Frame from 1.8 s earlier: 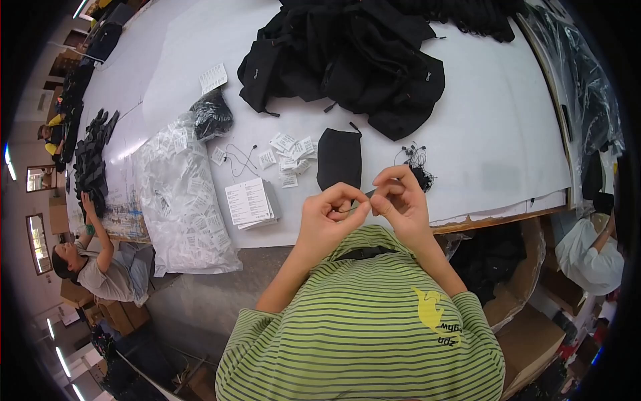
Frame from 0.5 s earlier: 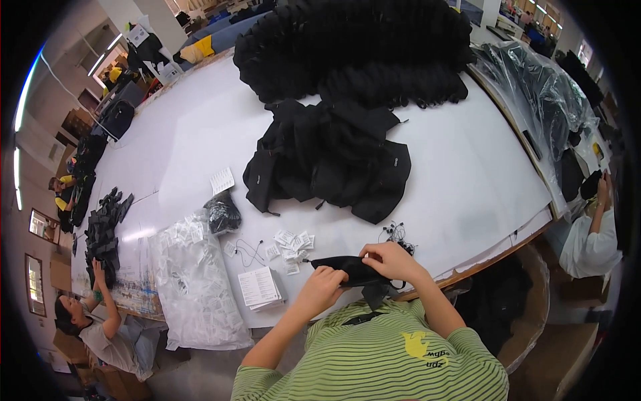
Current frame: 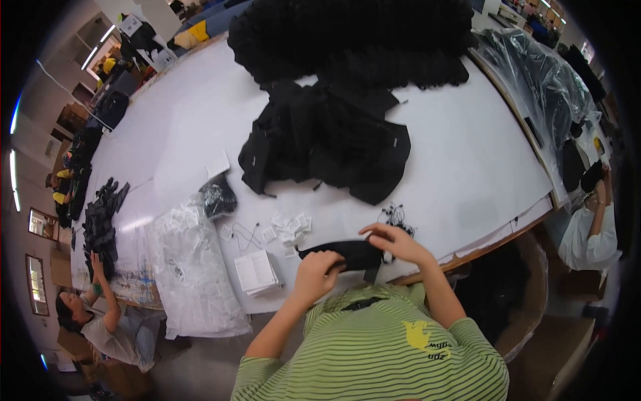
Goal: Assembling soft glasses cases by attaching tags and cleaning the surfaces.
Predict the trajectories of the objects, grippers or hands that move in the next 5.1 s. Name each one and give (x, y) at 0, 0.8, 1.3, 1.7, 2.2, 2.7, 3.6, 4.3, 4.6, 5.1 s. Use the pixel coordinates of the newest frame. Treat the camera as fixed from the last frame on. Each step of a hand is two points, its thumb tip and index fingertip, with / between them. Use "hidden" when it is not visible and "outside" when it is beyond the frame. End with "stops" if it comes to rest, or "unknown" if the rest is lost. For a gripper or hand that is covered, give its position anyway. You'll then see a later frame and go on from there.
black zippered glasses case: (343, 255) (340, 260) (337, 259) (334, 258) (336, 257) (339, 263) (367, 284) (354, 273) (350, 269) (353, 258)
black and white hang tag set: (372, 275) (380, 264) (374, 268) (377, 271) (393, 260) (414, 260) (421, 207) hidden hidden hidden
left hand: (344, 268)/(341, 260) (350, 279)/(348, 267) (341, 271)/(336, 255) (336, 267)/(332, 257) (338, 267)/(335, 262) (340, 271)/(337, 267) (370, 302)/(365, 293) (350, 285)/(349, 275) (296, 236)/(288, 228) (344, 253)/(339, 244)
right hand: (369, 241)/(363, 235) (387, 263)/(391, 244) (387, 268)/(388, 253) (389, 262)/(383, 259) (402, 240)/(388, 245) (414, 262)/(411, 261) (425, 197)/(418, 209) (364, 280)/(373, 274) (372, 281)/(378, 273) (367, 269)/(376, 266)

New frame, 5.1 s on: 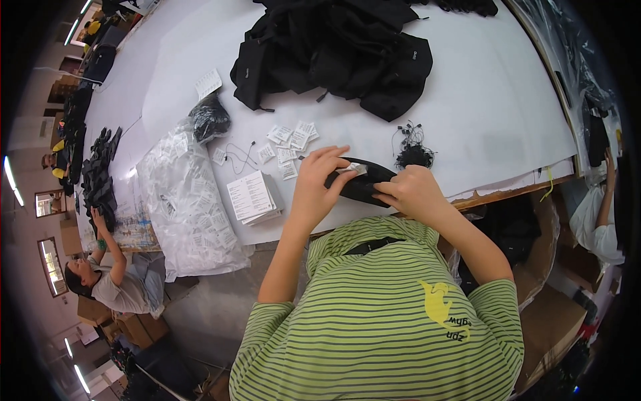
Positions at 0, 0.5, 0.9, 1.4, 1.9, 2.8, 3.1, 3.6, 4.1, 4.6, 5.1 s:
black zippered glasses case: (363, 182) (333, 163) (334, 161) (366, 181) (341, 166) (407, 182) (390, 181) (388, 196) (470, 88) (456, 99) (456, 100)
left hand: (352, 176)/(346, 166) (329, 180)/(321, 157) (337, 162)/(331, 149) (373, 187)/(370, 168) (337, 161)/(347, 157) (367, 156)/(339, 102) (366, 157)/(373, 149) (339, 171)/(336, 136) (301, 188)/(296, 167) (268, 187)/(244, 170) (266, 190)/(227, 179)
right hand: (378, 197)/(390, 194) (367, 194)/(372, 180) (381, 176)/(385, 183) (389, 139)/(378, 131) (376, 194)/(380, 189) (424, 201)/(431, 169) (437, 193)/(429, 182) (411, 183)/(405, 181) (471, 126)/(479, 99) (458, 125)/(468, 111) (394, 151)/(393, 146)

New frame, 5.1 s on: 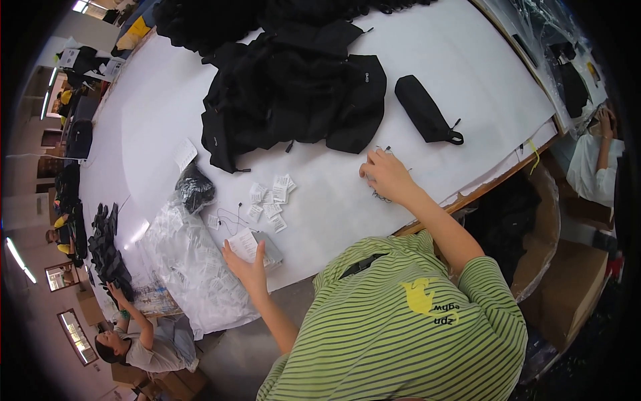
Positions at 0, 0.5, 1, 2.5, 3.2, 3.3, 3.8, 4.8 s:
black and white hang tag set: (243, 246) (243, 246) (246, 245) (311, 227) (340, 235) (341, 234) (334, 180) (390, 178)
black tag string: hidden (376, 172) (369, 153) (321, 208) (338, 208) (339, 208) (343, 171) (402, 177)
left hand: (263, 245)/(225, 241) (264, 246)/(224, 240) (267, 245)/(226, 238) (314, 230)/(308, 215) (325, 219)/(333, 215) (330, 217)/(334, 214) (301, 161)/(291, 155) (348, 211)/(354, 188)
right hand: (370, 180)/(368, 176) (370, 175)/(373, 172) (369, 155)/(367, 146) (328, 216)/(316, 196) (345, 206)/(346, 203) (346, 207)/(347, 204) (347, 175)/(350, 174) (403, 180)/(404, 180)

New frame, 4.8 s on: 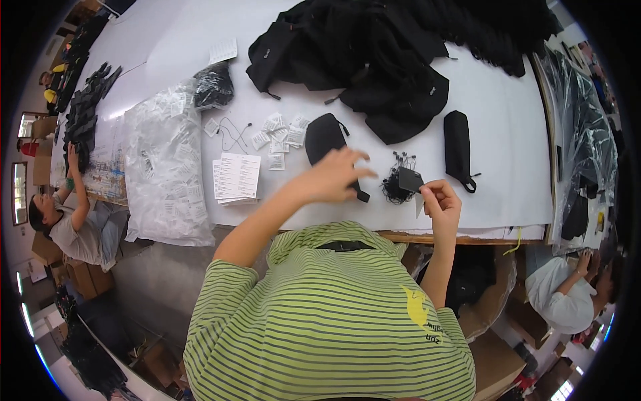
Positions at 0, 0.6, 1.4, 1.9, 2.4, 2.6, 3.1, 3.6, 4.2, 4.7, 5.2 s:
black zippered glasses case: (327, 145) (315, 161) (315, 161) (315, 161) (315, 161) (315, 161) (315, 161) (315, 161) (315, 161) (334, 182) (354, 199)
black and white hang tag set: (411, 181) (359, 201) (365, 183) (351, 188) (351, 187) (352, 187) (349, 191) (349, 193) (352, 190) (375, 223) (396, 254)
black tag string: (422, 187) (339, 194) (358, 191) (355, 197) (354, 196) (352, 196) (350, 196) (351, 200) (351, 198) hidden hidden
left hand: (352, 188)/(370, 171) (330, 201)/(326, 191) (337, 192)/(336, 188) (346, 199)/(343, 198) (346, 200)/(343, 199) (347, 201)/(342, 200) (347, 204)/(341, 204) (345, 206)/(342, 205) (347, 204)/(344, 203) (382, 249)/(383, 243) (329, 198)/(339, 191)
right hand: (421, 190)/(422, 191) (347, 197)/(349, 191) (381, 185)/(388, 180) (358, 189)/(362, 195) (357, 191)/(361, 197) (354, 195)/(362, 200) (354, 194)/(362, 198) (354, 195)/(359, 198) (355, 196)/(357, 199) (355, 194)/(353, 198) (376, 204)/(382, 199)

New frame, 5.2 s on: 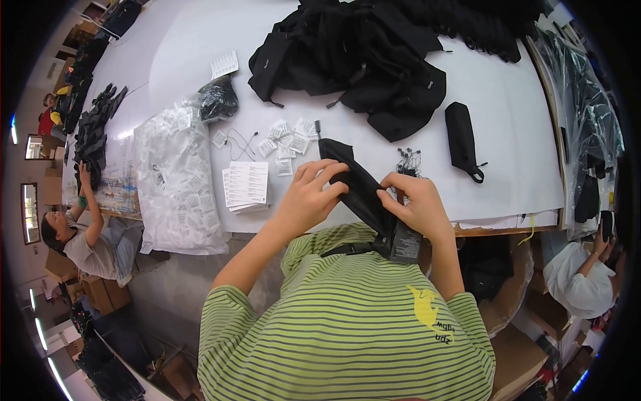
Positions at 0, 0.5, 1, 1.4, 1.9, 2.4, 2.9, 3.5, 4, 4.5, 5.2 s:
black zippered glasses case: (359, 190) (356, 198) (347, 201) (348, 200) (365, 243) (382, 258) (363, 225) (368, 232) (369, 231) (367, 231) (364, 173)
black and white hang tag set: (406, 244) (402, 248) (404, 238) (405, 232) (461, 138) (436, 147) (388, 183) hidden hidden hidden hidden
left hand: (335, 194)/(344, 185) (341, 207)/(341, 197) (342, 207)/(338, 194) (345, 212)/(339, 203) (361, 241)/(366, 224) (378, 256)/(383, 236) (362, 229)/(362, 214) (365, 230)/(365, 219) (367, 234)/(369, 218) (368, 229)/(367, 218) (347, 153)/(341, 139)
right hand: (381, 194)/(387, 189) (392, 194)/(396, 200) (419, 238)/(411, 229) (413, 238)/(405, 221) (468, 149)/(453, 136) (443, 153)/(427, 156) (394, 183)/(410, 191) (383, 213)/(385, 207) (409, 219)/(401, 201) (392, 234)/(395, 218) (397, 186)/(395, 178)

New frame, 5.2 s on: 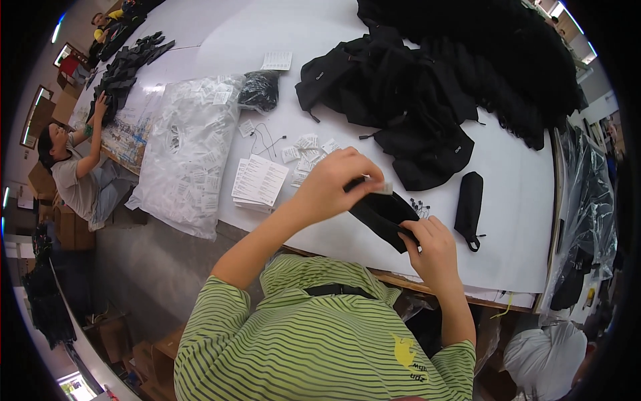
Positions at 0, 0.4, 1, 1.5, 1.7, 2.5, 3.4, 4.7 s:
black zippered glasses case: (384, 214) (358, 174) (350, 161) (384, 214) (382, 214) (364, 199) (345, 169) (499, 198)
left hand: (373, 190)/(373, 176) (344, 181)/(343, 154) (344, 159)/(336, 140) (387, 212)/(385, 180) (387, 207)/(387, 186) (362, 178)/(366, 169) (331, 157)/(341, 154) (240, 176)/(225, 163)
right hand: (405, 235)/(407, 228) (395, 213)/(399, 205) (397, 225)/(405, 211) (436, 174)/(434, 163) (428, 177)/(433, 172) (380, 221)/(387, 218) (371, 231)/(378, 206) (493, 236)/(504, 223)

